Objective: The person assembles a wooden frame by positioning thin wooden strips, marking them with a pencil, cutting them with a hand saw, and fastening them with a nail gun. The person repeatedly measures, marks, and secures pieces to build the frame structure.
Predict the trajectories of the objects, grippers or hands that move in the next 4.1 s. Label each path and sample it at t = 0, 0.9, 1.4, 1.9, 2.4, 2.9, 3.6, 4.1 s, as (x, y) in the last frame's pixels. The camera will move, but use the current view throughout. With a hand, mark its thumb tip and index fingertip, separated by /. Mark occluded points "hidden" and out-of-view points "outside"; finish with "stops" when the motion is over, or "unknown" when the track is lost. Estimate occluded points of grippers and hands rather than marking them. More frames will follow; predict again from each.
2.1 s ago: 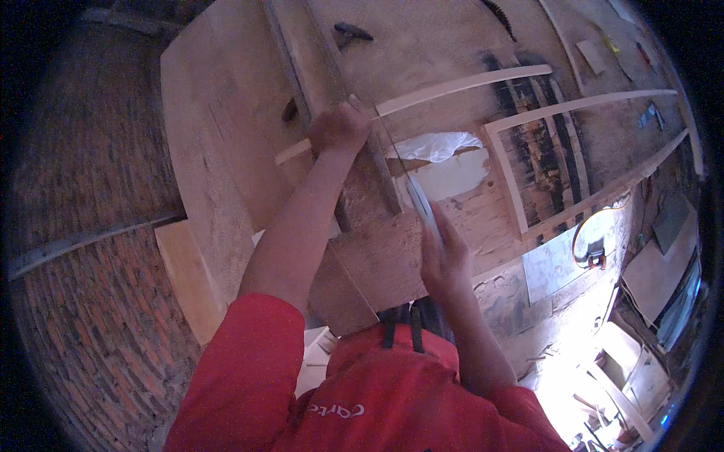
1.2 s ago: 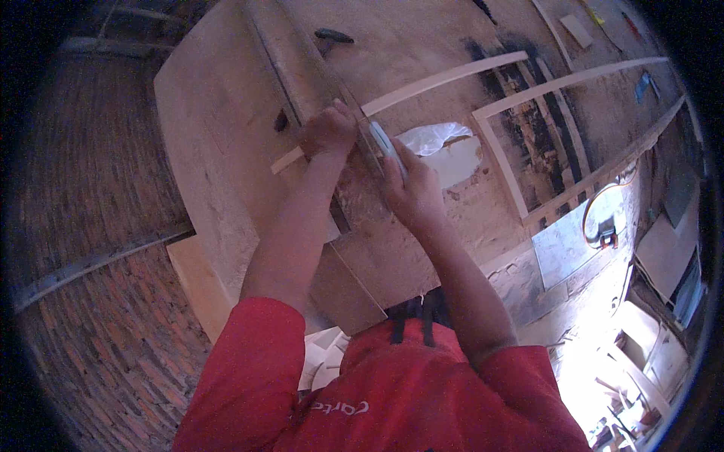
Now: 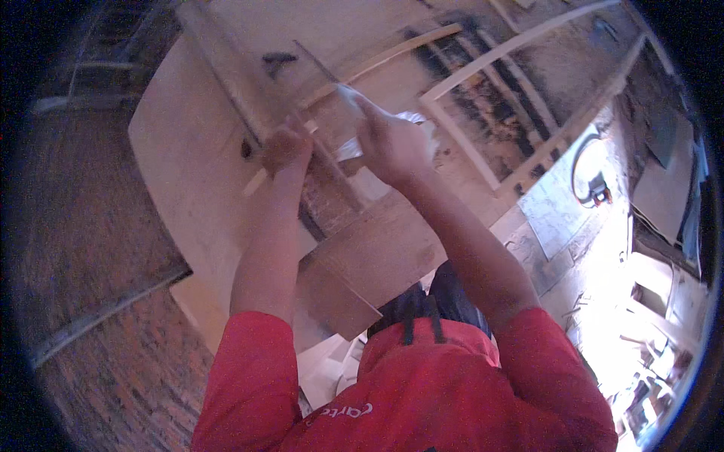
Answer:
hand saw with pale handle: (338, 87) (357, 72) (357, 72) (357, 72) hidden hidden hidden hidden
short wooden strip: (276, 158) (431, 181) (522, 204) (602, 153) (643, 100) (638, 84) (630, 36) (622, 29)
clear plastic bag of white glue: (405, 122) (452, 145) (616, 241) (638, 246) (652, 238) (678, 160) (666, 87) hidden
left hand: (297, 117)/(293, 134) (252, 298)/(266, 292) (531, 221)/(518, 215) (607, 163)/(596, 156) (647, 106)/(639, 98) (644, 93)/(634, 87) (637, 43)/(630, 40) (628, 35)/(620, 29)
right hand: (368, 126)/(362, 99) (458, 147)/(458, 130) (615, 244)/(615, 235) (637, 246)/(639, 246) (650, 234)/(652, 239) (676, 161)/(679, 161) (665, 86)/(664, 87) unknown

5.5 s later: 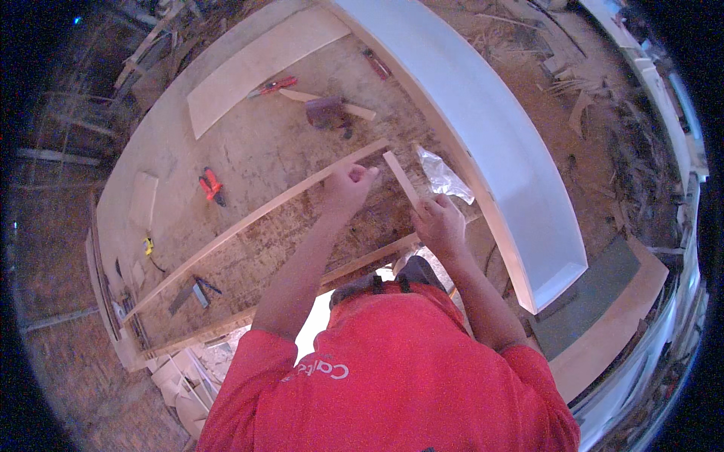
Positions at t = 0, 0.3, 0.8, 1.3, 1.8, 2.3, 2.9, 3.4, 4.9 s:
short wooden strip: (405, 184) (401, 182) (399, 184) (401, 190) (397, 189) (396, 189) (396, 180) (288, 228) (297, 243)
clear plastic bag of white glue: (443, 176) (443, 176) (443, 176) (443, 176) (443, 176) (443, 176) (443, 176) (440, 165) (434, 154)
left hand: (371, 171)/(362, 174) (395, 171)/(393, 178) (397, 174)/(392, 174) (398, 175)/(393, 174) (415, 227)/(407, 234) (414, 229)/(406, 237) (410, 199)/(400, 202) (304, 246)/(301, 247) (310, 262)/(308, 264)
right hand: (416, 212)/(422, 207) (410, 207)/(409, 193) (406, 208)/(407, 195) (424, 237)/(430, 222) (422, 235)/(426, 229) (420, 234)/(424, 231) (430, 216)/(435, 205) (435, 163)/(430, 154) (407, 148)/(415, 145)

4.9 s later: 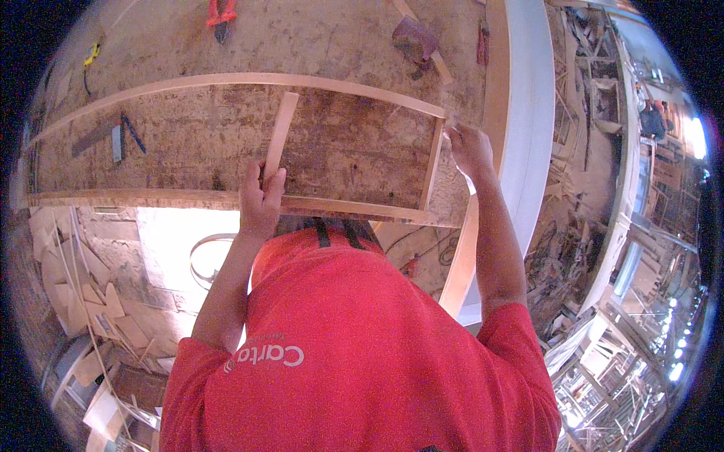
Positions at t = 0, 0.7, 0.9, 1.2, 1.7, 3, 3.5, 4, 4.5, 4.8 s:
short wooden strip: (278, 140) (281, 140) (282, 140) (281, 140) (276, 138) (360, 108) (349, 99) (359, 91) (360, 90) (362, 103)
clear plastic bag of white glue: (459, 153) (459, 155) (452, 166) (456, 191) (456, 210) (438, 119) (434, 107) (413, 113) (410, 118) (430, 134)
left hand: (281, 170)/(274, 170) (281, 170)/(273, 169) (281, 170)/(274, 167) (279, 171)/(272, 167) (277, 168)/(273, 165) (389, 159)/(380, 148) (378, 143)/(375, 144) (400, 133)/(386, 146) (399, 137)/(392, 139) (391, 148)/(386, 145)
right hand: (446, 131)/(451, 133) (448, 132)/(450, 135) (445, 142)/(449, 147) (445, 160)/(449, 162) (460, 161)/(459, 151) (433, 123)/(421, 114) (449, 114)/(430, 126) (416, 126)/(403, 119) (404, 134)/(415, 133) (432, 124)/(437, 121)

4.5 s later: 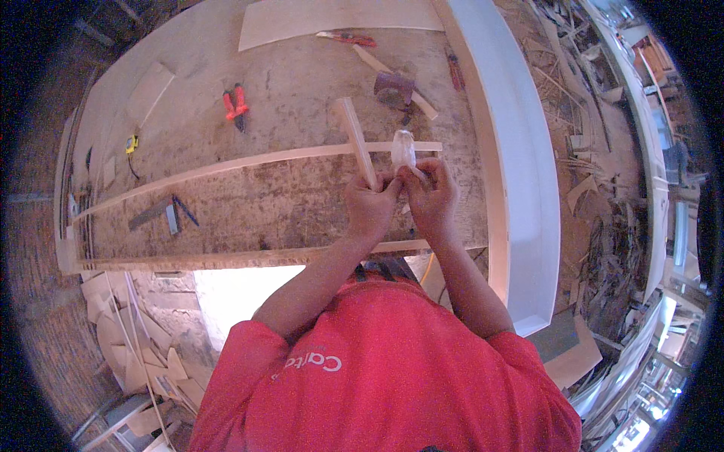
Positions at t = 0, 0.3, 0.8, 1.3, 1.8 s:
short wooden strip: (359, 147) (365, 157) (275, 198) (270, 211) (274, 217)
clear plastic bag of white glue: (406, 158) (429, 168) (468, 188) stops
left hand: (401, 177)/(397, 181) (398, 189)/(394, 187) (311, 209)/(308, 203) (298, 219)/(297, 216) (299, 226)/(298, 220)
right hand: (403, 173)/(413, 170) (427, 158)/(431, 154) (460, 174)/(460, 177) (465, 172)/(462, 174) (463, 168)/(462, 163)

